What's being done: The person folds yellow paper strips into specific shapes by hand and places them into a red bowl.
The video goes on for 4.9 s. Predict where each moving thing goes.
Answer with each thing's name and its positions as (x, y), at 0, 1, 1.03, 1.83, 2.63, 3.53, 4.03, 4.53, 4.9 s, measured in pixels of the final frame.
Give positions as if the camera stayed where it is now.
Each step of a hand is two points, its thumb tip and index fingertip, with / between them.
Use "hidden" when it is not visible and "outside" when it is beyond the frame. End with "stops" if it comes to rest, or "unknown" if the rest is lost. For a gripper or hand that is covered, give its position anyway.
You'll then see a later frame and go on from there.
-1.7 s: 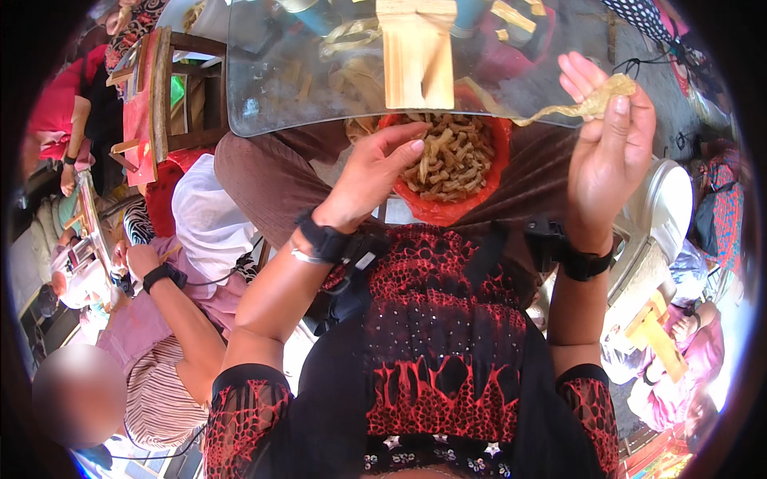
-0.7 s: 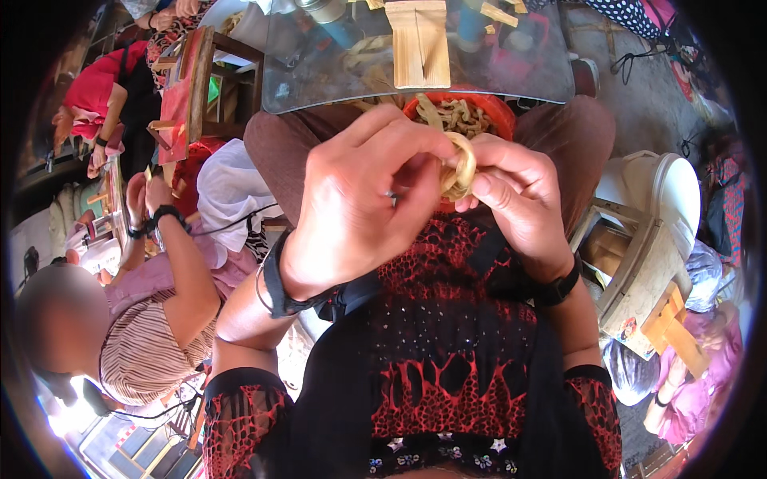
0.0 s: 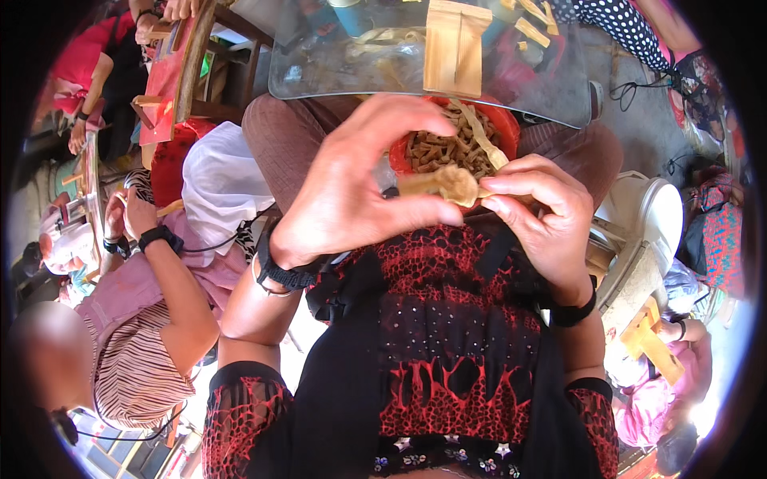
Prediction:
long yellow strip: (461, 186) (465, 186) (470, 180) (457, 140) (465, 53) (523, 203) (506, 229) (490, 173) (457, 170)
left hand: (448, 196)/(450, 154) (452, 201)/(454, 167) (453, 201)/(460, 160) (447, 158)/(452, 124) (435, 51)/(434, 48) (509, 219)/(513, 216) (471, 210)/(496, 207) (478, 204)/(484, 163) (445, 180)/(441, 169)
right hand: (489, 199)/(490, 181) (476, 203)/(477, 180) (475, 197)/(474, 173) (472, 142)/(463, 156) (491, 57)/(493, 50) (574, 246)/(571, 236) (518, 222)/(510, 214) (508, 178)/(489, 167) (481, 192)/(468, 172)

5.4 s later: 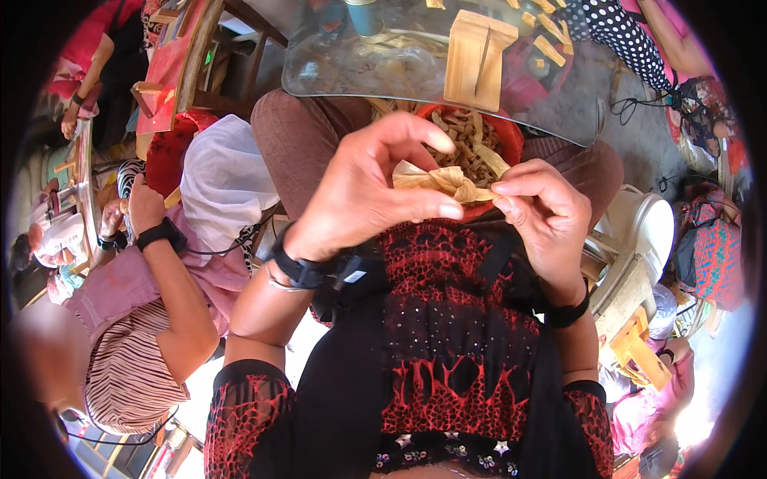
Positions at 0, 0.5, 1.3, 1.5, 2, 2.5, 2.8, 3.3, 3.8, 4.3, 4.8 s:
long yellow strip: (461, 188) (482, 199) (482, 208) (499, 160) (479, 169) (482, 68) (568, 123) (528, 179) (484, 232) (554, 259) (504, 184)
left hand: (447, 198)/(443, 148) (455, 196)/(468, 175) (466, 215)/(465, 199) (488, 221)/(483, 198) (459, 174)/(445, 154) (458, 64)/(455, 58) (452, 103)/(459, 93) (464, 167)/(469, 181) (468, 251)/(475, 247) (534, 245)/(552, 247) (499, 183)/(495, 188)
right hand: (500, 198)/(499, 185) (477, 211)/(480, 207) (493, 208)/(492, 203) (484, 202)/(481, 201) (501, 171)/(499, 167) (508, 76)/(506, 72) (585, 108)/(581, 100) (554, 222)/(550, 211) (486, 220)/(485, 214) (556, 271)/(556, 241) (512, 202)/(503, 175)

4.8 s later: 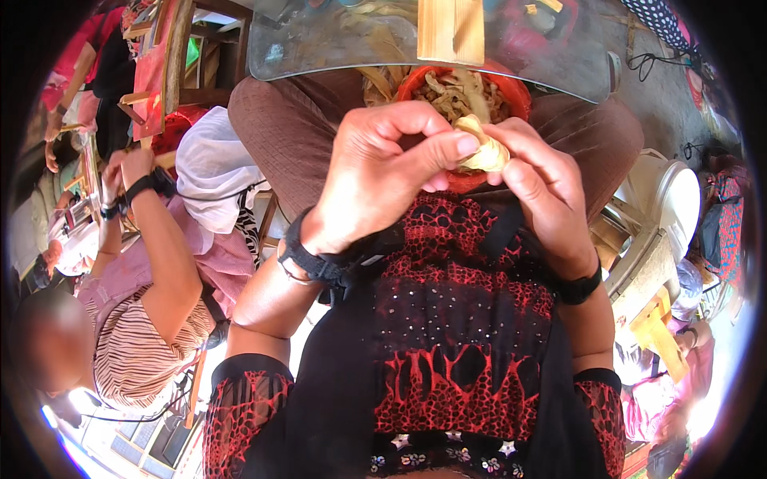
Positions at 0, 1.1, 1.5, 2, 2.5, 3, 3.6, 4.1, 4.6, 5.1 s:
long yellow strip: (482, 147) (460, 212) (467, 98) (453, 17) (595, 77) (546, 289) (513, 183) (481, 159) (488, 151) (464, 116)
left hand: (471, 147)/(469, 153) (445, 265)/(451, 236) (436, 153)/(451, 99) outside/(425, 8) (423, 64)/(450, 86) (528, 220)/(534, 212) (480, 162)/(483, 154) (427, 154)/(431, 139) (465, 157)/(467, 136) (439, 135)/(409, 123)
right hand: (495, 168)/(481, 136) (492, 229)/(493, 216) (511, 114)/(508, 109) (492, 25)/(492, 17) (607, 72)/(595, 57) (604, 299)/(598, 293) (535, 211)/(514, 183) (522, 172)/(520, 137) (520, 162)/(525, 134) (498, 133)/(501, 116)

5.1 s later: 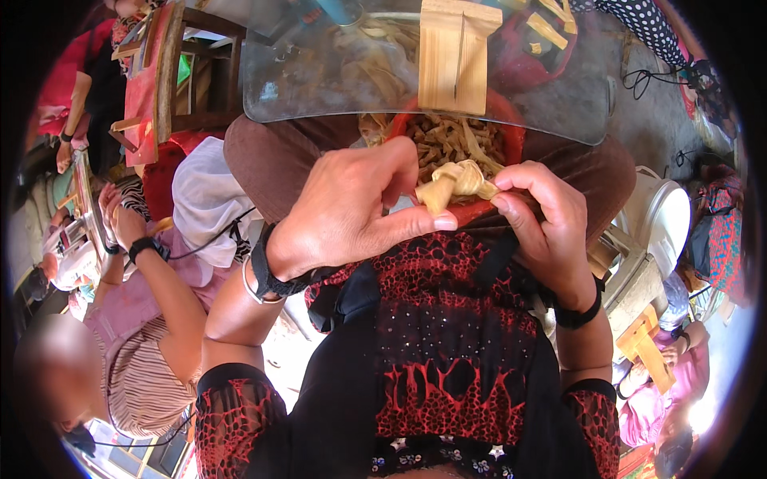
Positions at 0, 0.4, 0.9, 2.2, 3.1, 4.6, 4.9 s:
long yellow strip: (465, 182) (452, 170) (464, 180) (573, 355) (495, 243) (474, 143) (460, 69)
left hand: (441, 204)/(411, 186) (390, 139)/(388, 173) (436, 185)/(426, 170) (501, 347)/(532, 334) (440, 234)/(444, 221) (444, 166)/(448, 134) (406, 36)/(430, 58)
right hand: (497, 198)/(501, 182) (492, 183)/(493, 172) (486, 186)/(489, 166) (607, 377)/(611, 357) (528, 248)/(530, 199) (501, 150)/(503, 146) (495, 79)/(497, 77)

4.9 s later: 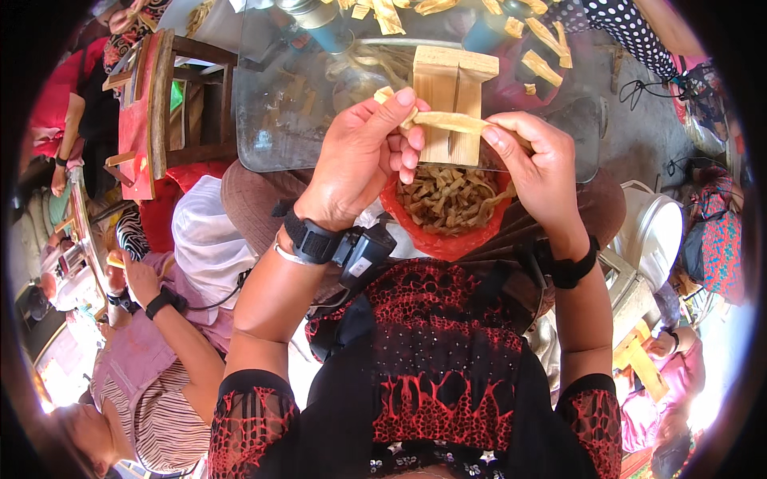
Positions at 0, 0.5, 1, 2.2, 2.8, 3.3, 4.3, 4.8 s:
long yellow strip: (455, 122) (521, 153) (549, 265) (477, 280) (480, 257) (474, 299) (450, 267) (474, 237)
knotted yellow strip piece: hidden (449, 172) (472, 297) hidden hidden hidden hidden hidden
left hand: (402, 90)/(426, 110) (452, 191)/(452, 167) (490, 306)/(492, 282) (448, 234)/(441, 253) (432, 291)/(448, 288) (461, 292)/(465, 292) (470, 295)/(473, 265) (447, 252)/(434, 242)
right hand: (490, 132)/(492, 127) (485, 175)/(503, 160) (507, 250)/(485, 266) (462, 292)/(468, 289) (476, 263)/(470, 244) (478, 298)/(474, 282) (476, 271)/(473, 262) (510, 253)/(509, 237)

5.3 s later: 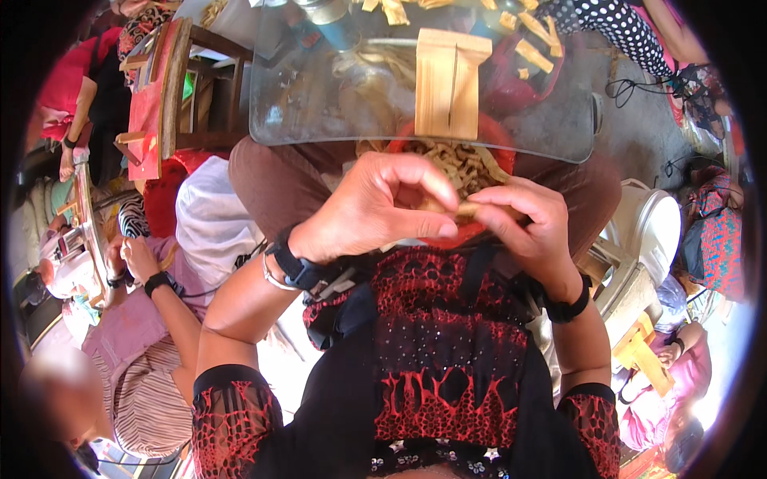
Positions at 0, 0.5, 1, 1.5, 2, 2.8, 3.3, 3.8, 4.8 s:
long yellow strip: (461, 210) (455, 94) (585, 161) (504, 236) (518, 244) (494, 234) (475, 214) (450, 195) (455, 186)
left hand: (444, 231)/(456, 200) (420, 80)/(424, 80) (434, 153)/(446, 153) (482, 239)/(504, 229) (492, 233)/(502, 221) (473, 212)/(481, 211) (455, 202)/(453, 199) (422, 194)/(438, 185) (425, 197)/(422, 178)
right hand: (479, 211)/(480, 198) (491, 99)/(493, 94) (625, 153)/(620, 132) (513, 211)/(501, 210) (536, 249)/(532, 237) (503, 242)/(496, 228) (487, 230)/(480, 200) (479, 221)/(474, 199) (484, 192)/(484, 181)

